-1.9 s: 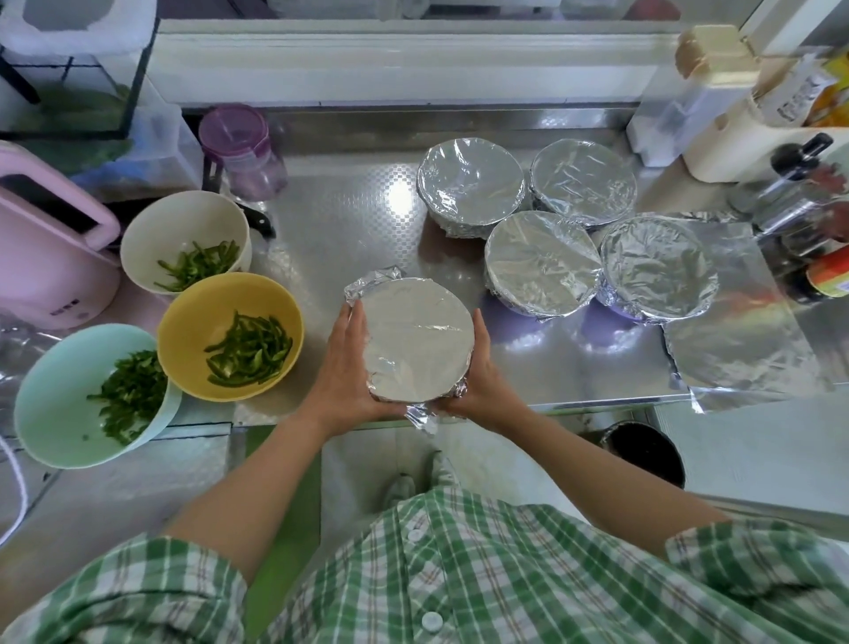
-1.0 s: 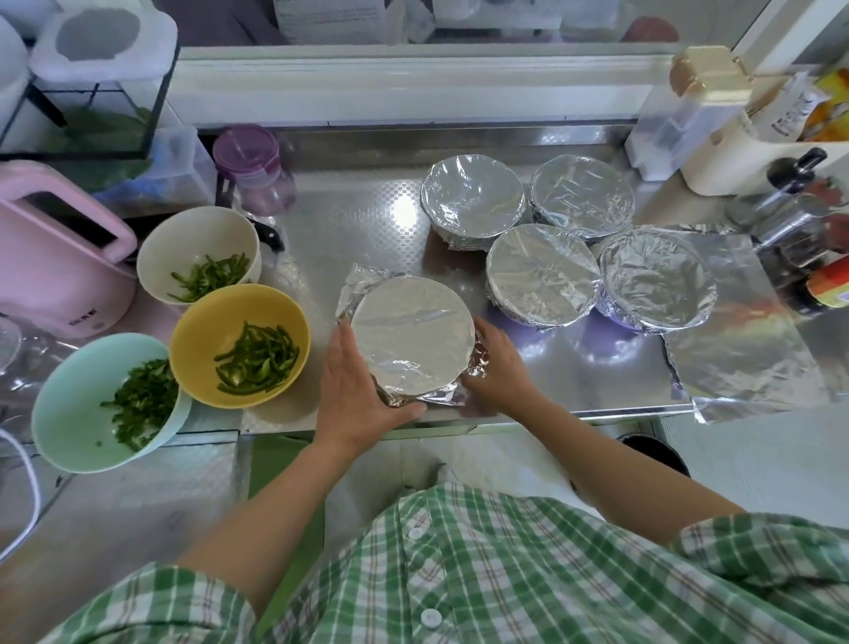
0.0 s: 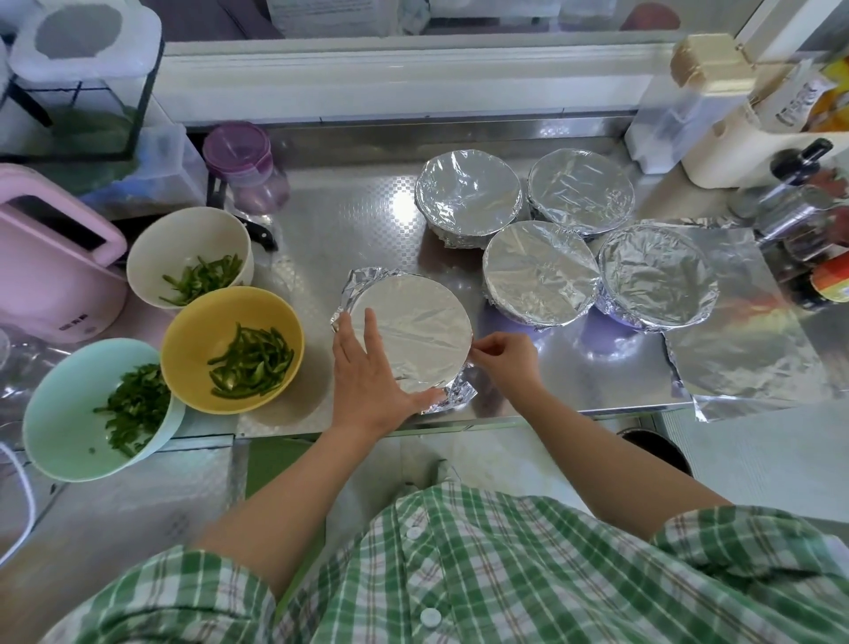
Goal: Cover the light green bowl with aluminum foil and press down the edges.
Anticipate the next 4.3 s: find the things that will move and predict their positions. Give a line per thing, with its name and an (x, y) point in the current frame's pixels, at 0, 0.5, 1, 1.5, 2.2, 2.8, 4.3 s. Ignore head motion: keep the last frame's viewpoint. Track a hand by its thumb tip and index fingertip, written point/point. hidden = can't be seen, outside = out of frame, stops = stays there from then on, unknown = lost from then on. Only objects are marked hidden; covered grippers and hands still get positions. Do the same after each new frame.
left hand: (446, 387)/(365, 309) (449, 385)/(365, 310) (446, 392)/(362, 315) (434, 400)/(357, 314) (438, 394)/(352, 318) (432, 399)/(351, 321) (434, 403)/(350, 313)
right hand: (463, 353)/(469, 351) (463, 361)/(460, 355) (462, 373)/(457, 355) (459, 378)/(456, 359) (443, 392)/(454, 355) (446, 372)/(457, 340) (457, 372)/(454, 359)

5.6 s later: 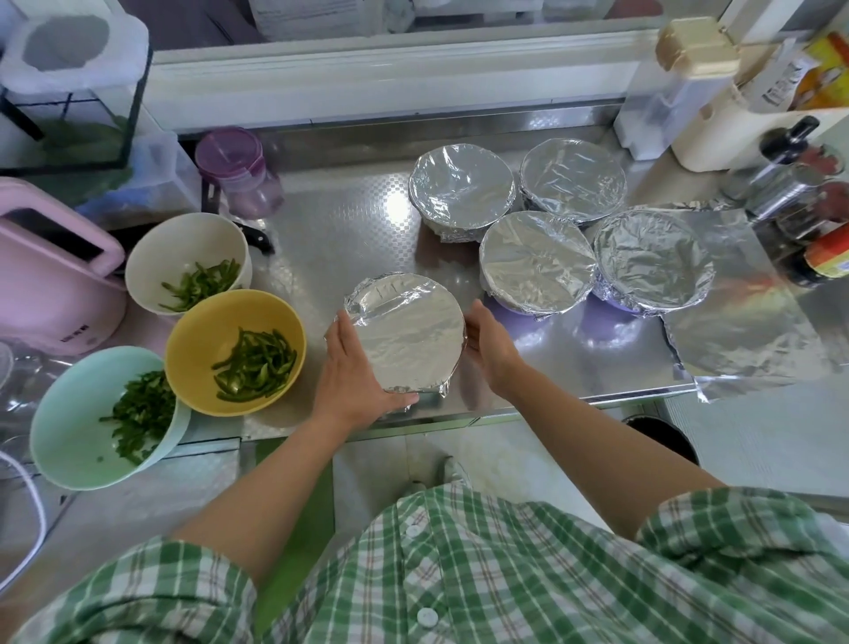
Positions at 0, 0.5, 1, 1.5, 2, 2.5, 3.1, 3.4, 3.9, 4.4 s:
left hand: (423, 398)/(342, 307) (419, 400)/(342, 306) (418, 405)/(345, 307) (416, 407)/(343, 307) (423, 406)/(346, 311) (439, 409)/(349, 317) (448, 396)/(384, 295) (429, 416)/(361, 308) (429, 403)/(358, 312) (441, 390)/(352, 314)
right hand: (468, 305)/(444, 324) (457, 303)/(447, 321) (462, 274)/(438, 305) (465, 285)/(440, 311) (480, 311)/(446, 330) (468, 342)/(461, 339) (464, 364)/(453, 334) (471, 367)/(453, 329) (466, 362)/(458, 357) (486, 368)/(477, 345)

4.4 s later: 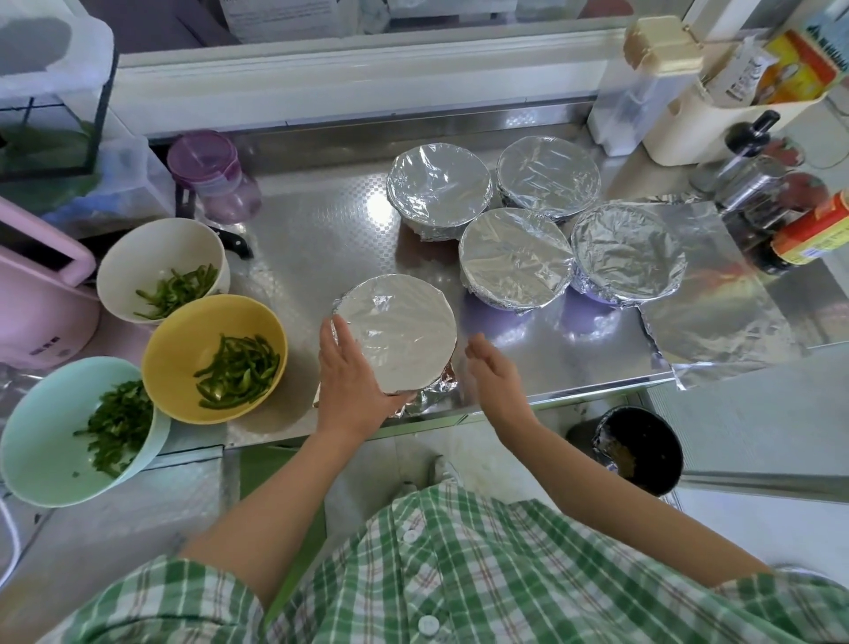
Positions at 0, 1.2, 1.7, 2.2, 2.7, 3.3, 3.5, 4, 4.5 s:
left hand: (425, 388)/(333, 316) (410, 397)/(326, 316) (415, 396)/(327, 317) (410, 363)/(315, 320) (420, 399)/(332, 316) (419, 385)/(334, 318) stops
right hand: (469, 365)/(459, 342) (461, 323)/(434, 317) (453, 328)/(436, 321) (445, 328)/(436, 316) (455, 331)/(428, 310) (451, 351)/(452, 347) (449, 358)/(446, 351) (448, 343)/(447, 342) (448, 348)/(447, 340)

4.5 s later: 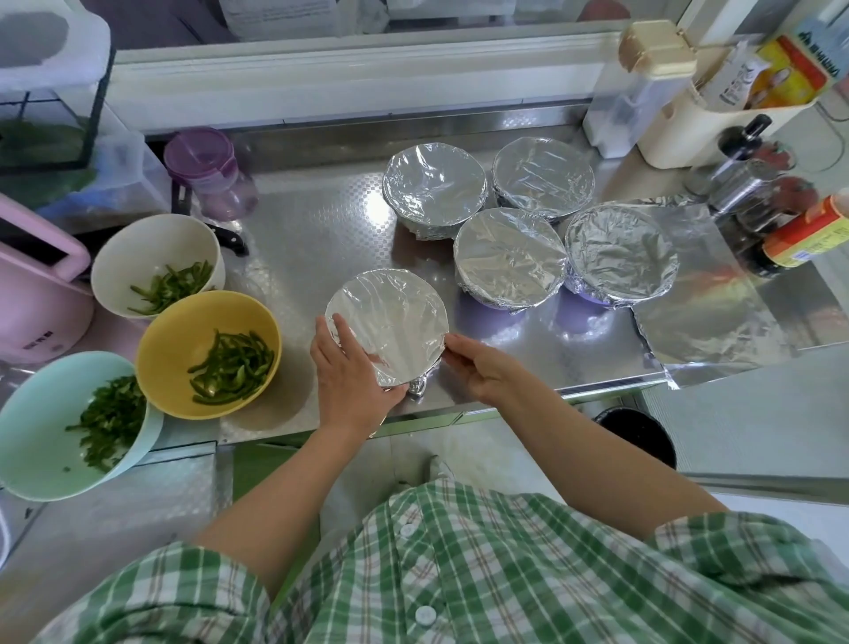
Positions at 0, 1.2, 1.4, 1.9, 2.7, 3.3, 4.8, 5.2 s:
left hand: (409, 382)/(332, 318) (421, 383)/(334, 317) (421, 384)/(330, 334) (427, 376)/(342, 307) (420, 380)/(333, 317) (416, 378)/(329, 313) (430, 386)/(335, 321) (431, 368)/(334, 324)
right hand: (442, 345)/(440, 337) (452, 338)/(449, 333) (456, 329)/(442, 308) (441, 365)/(438, 349) (460, 355)/(445, 357) (458, 321)/(435, 312) (453, 341)/(440, 315) (430, 365)/(433, 331)

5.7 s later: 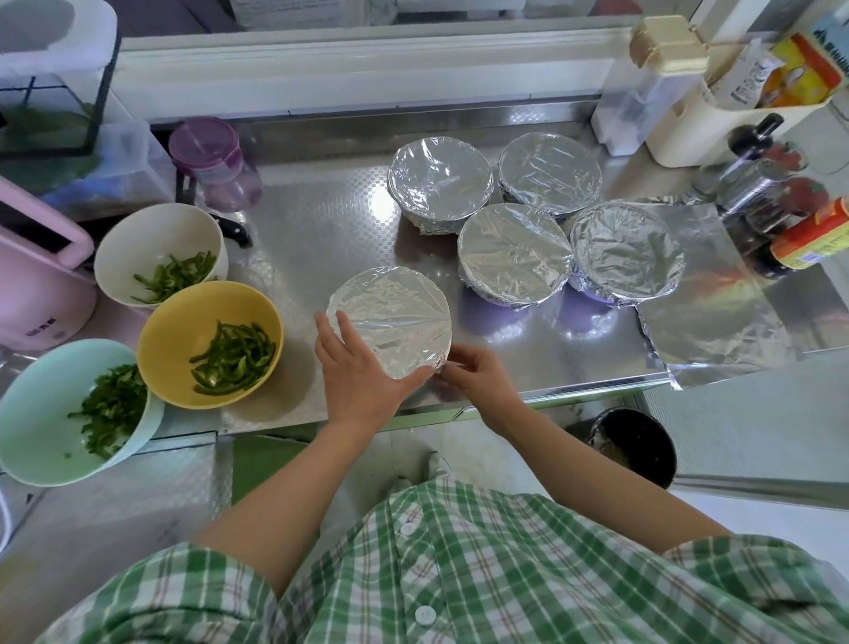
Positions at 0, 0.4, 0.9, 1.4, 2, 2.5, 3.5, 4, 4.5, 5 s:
left hand: (434, 364)/(335, 315) (433, 364)/(337, 315) (438, 367)/(336, 320) (437, 359)/(331, 323) (429, 360)/(323, 318) (427, 361)/(322, 314) (430, 363)/(326, 314) (434, 365)/(327, 317) (419, 386)/(322, 326) (417, 388)/(319, 322)
right hand: (438, 371)/(429, 352) (437, 363)/(435, 359) (442, 367)/(442, 355) (450, 377)/(424, 354) (448, 325)/(433, 309) (449, 326)/(423, 314) (438, 342)/(428, 333) (442, 345)/(433, 330) (451, 341)/(430, 312) (445, 336)/(426, 327)

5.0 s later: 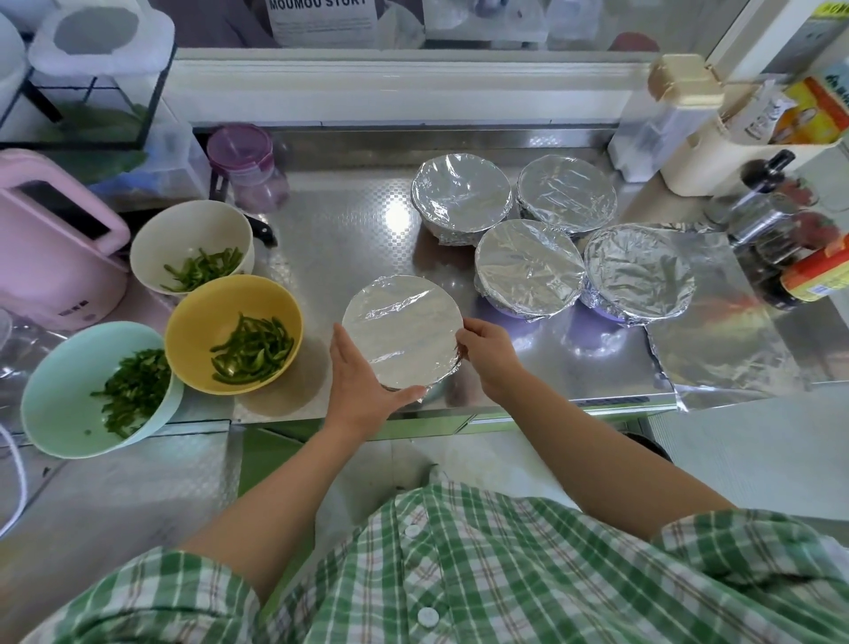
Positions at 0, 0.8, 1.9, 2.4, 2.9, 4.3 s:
left hand: (429, 389)/(338, 320) (425, 350)/(357, 284) (436, 393)/(362, 307) (437, 391)/(359, 313) (437, 387)/(354, 315) (429, 383)/(349, 310)
right hand: (458, 341)/(440, 331) (455, 351)/(440, 326) (453, 379)/(446, 354) (453, 366)/(448, 358) (449, 394)/(433, 357) (446, 355)/(435, 356)

